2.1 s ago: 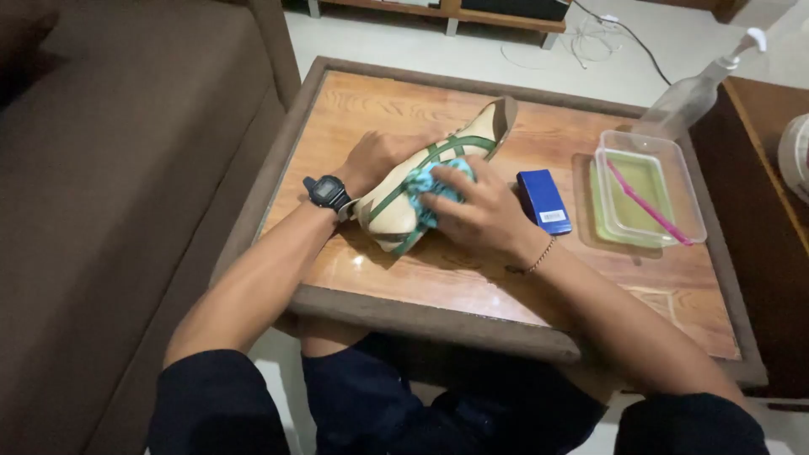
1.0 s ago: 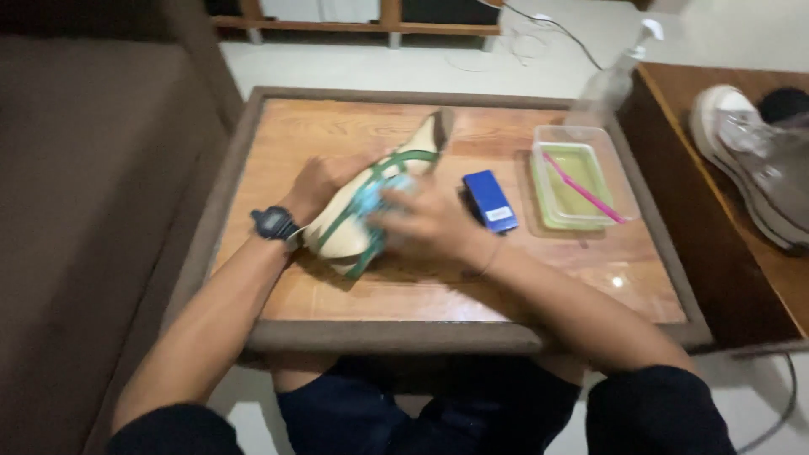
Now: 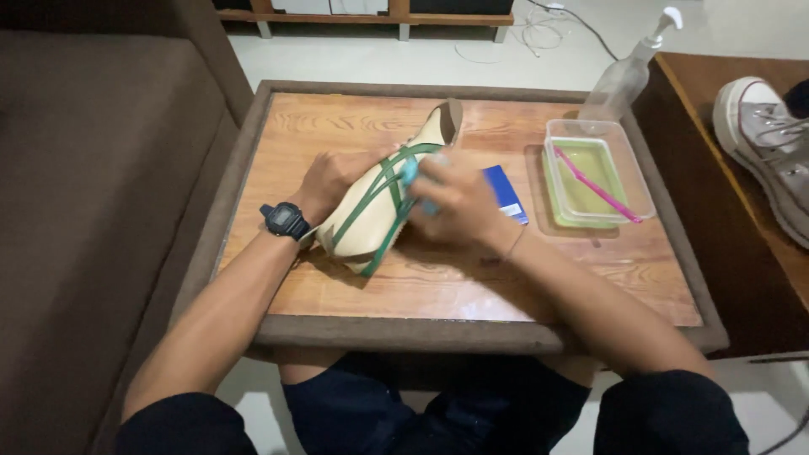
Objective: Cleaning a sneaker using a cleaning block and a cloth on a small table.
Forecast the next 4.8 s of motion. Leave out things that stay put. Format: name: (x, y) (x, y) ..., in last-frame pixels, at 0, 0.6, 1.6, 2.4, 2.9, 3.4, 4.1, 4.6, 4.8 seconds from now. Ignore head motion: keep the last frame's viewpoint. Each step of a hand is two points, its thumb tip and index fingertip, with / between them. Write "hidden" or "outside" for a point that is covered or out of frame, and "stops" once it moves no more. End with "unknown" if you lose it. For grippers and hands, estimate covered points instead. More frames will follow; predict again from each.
turquoise patterned cloth: (417, 183) (470, 115) (500, 129) stops
blue cleaning block brush: (504, 195) (504, 195) (597, 136) (599, 121) (425, 186) (405, 229) (413, 206) (409, 205) (405, 221)
left hand: (382, 179)/(395, 153) (375, 170)/(397, 146) (372, 166)/(394, 145) (377, 165)/(393, 145) (386, 174)/(396, 145) (381, 173)/(393, 147) (373, 180)/(384, 145) stops
right hand: (406, 202)/(416, 198) (478, 125)/(477, 125) (584, 154)/(603, 128) (586, 133)/(599, 113) (429, 211)/(409, 178) (411, 254)/(389, 228) (408, 232)/(393, 198) (411, 233)/(395, 200) (409, 248)/(392, 219)

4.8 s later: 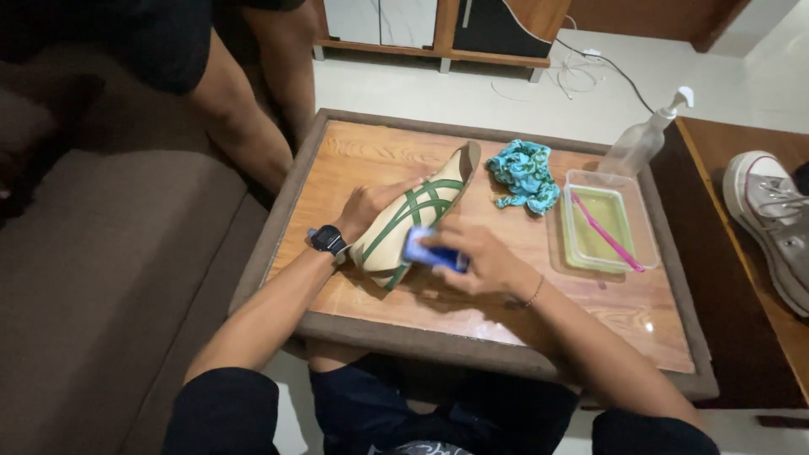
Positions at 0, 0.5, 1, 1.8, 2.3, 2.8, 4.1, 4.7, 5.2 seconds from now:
blue cleaning block brush: (435, 250) (428, 259) (429, 262) (424, 267) (424, 267) (424, 264) (428, 249) (421, 261) (442, 237)
left hand: (410, 209)/(421, 181) (408, 208)/(419, 182) (410, 208)/(421, 181) (410, 209)/(421, 181) (408, 206)/(421, 178) (414, 213)/(422, 180) (407, 201)/(419, 176) (400, 196)/(413, 173) (409, 204)/(416, 175)
right hand: (435, 272)/(423, 245) (427, 280)/(413, 254) (427, 284)/(415, 256) (420, 286)/(408, 259) (421, 288)/(408, 261) (420, 287)/(409, 255) (430, 268)/(414, 236) (421, 281)/(405, 250) (436, 256)/(424, 225)

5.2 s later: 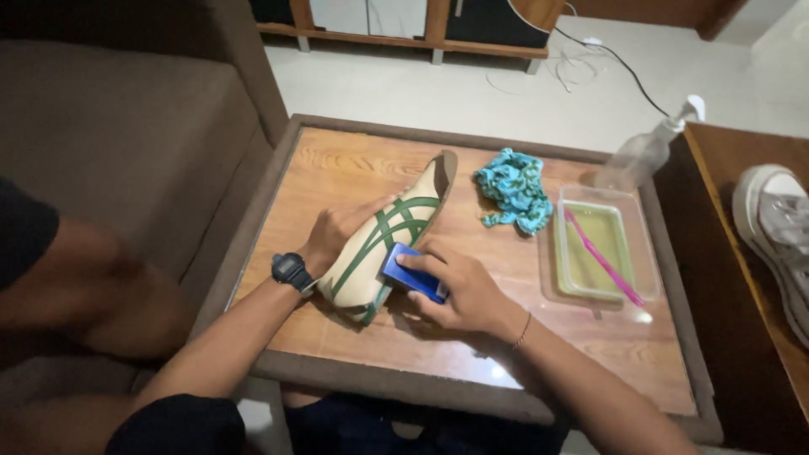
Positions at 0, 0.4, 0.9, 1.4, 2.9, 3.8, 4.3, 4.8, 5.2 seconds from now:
blue cleaning block brush: (416, 273) (405, 287) (402, 289) (395, 300) (419, 255) (410, 262) (406, 272) (408, 258) (408, 266)
left hand: (384, 228)/(390, 196) (383, 228)/(391, 200) (370, 222)/(388, 198) (371, 223)/(388, 197) (383, 225)/(387, 204) (381, 218)/(396, 192) (383, 219)/(399, 193) (383, 220)/(400, 190) (388, 221)/(406, 191)
right hand: (409, 295)/(396, 259) (399, 313)/(387, 277) (402, 310)/(388, 276) (394, 321)/(381, 288) (415, 279)/(409, 238) (409, 285)/(400, 247) (402, 294)/(392, 253) (407, 283)/(399, 245) (404, 290)/(395, 253)

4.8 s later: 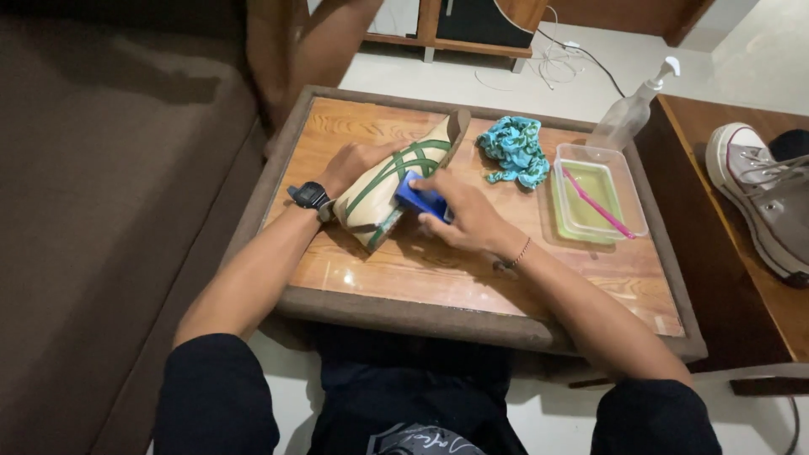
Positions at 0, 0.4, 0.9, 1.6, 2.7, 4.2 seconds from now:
blue cleaning block brush: (423, 197) (423, 205) (424, 208) (422, 202) (599, 168) (420, 216)
right hand: (422, 221)/(415, 186) (420, 227)/(412, 192) (423, 231)/(414, 198) (419, 222)/(411, 188) (593, 176)/(600, 158) (423, 235)/(403, 201)

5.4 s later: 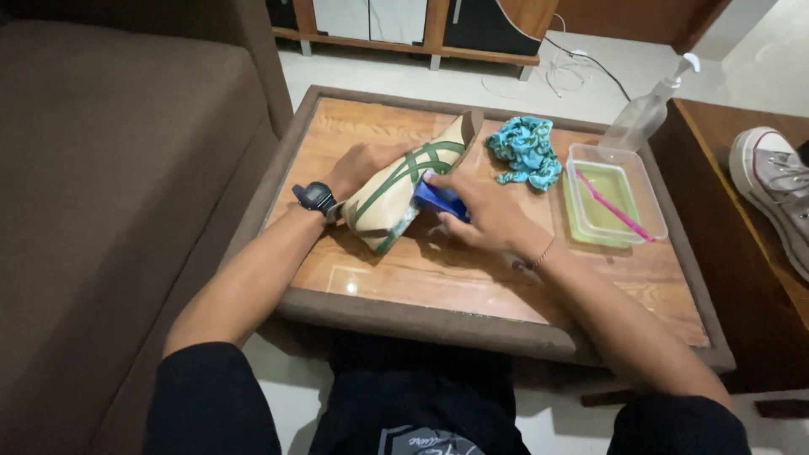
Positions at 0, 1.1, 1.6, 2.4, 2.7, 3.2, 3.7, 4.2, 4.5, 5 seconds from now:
turquoise patterned cloth: (525, 152) (525, 152) (525, 152) (525, 152) (525, 152) (525, 152) (510, 148) (408, 211) (398, 229) (388, 255)
blue cleaning block brush: (441, 198) (432, 206) (432, 206) (432, 203) (432, 211) (509, 204) (516, 209) stops
right hand: (442, 221)/(429, 182) (434, 225)/(420, 185) (435, 231)/(420, 191) (436, 222)/(425, 183) (435, 233)/(421, 191) (495, 212)/(510, 184) (516, 151)/(506, 127) (415, 233)/(407, 204) (410, 251)/(398, 228) (405, 282)/(385, 256)

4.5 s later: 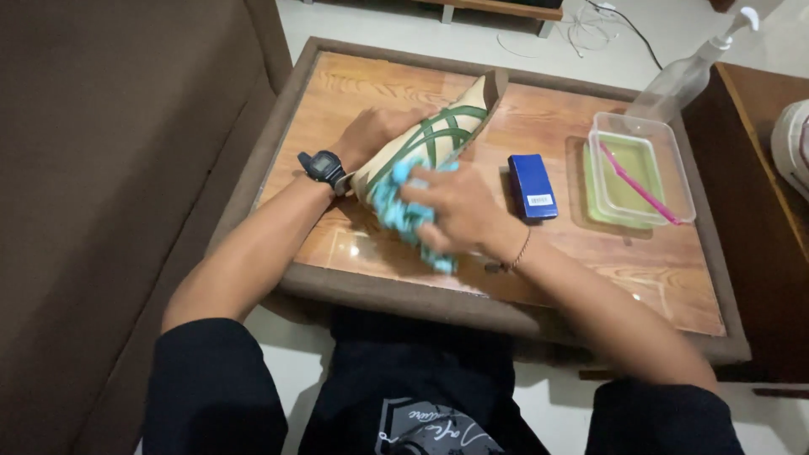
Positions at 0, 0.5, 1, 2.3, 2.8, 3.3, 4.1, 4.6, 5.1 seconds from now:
turquoise patterned cloth: (404, 206) (392, 237) (396, 225) (424, 191) (425, 198) (413, 217) (428, 199) (453, 203) (457, 185)
right hand: (416, 230)/(405, 205) (410, 266)/(389, 237) (409, 248)/(404, 221) (414, 214)/(413, 189) (421, 218)/(415, 197) (404, 242)/(406, 219) (413, 214)/(415, 195) (444, 207)/(433, 154) (473, 184)/(451, 165)

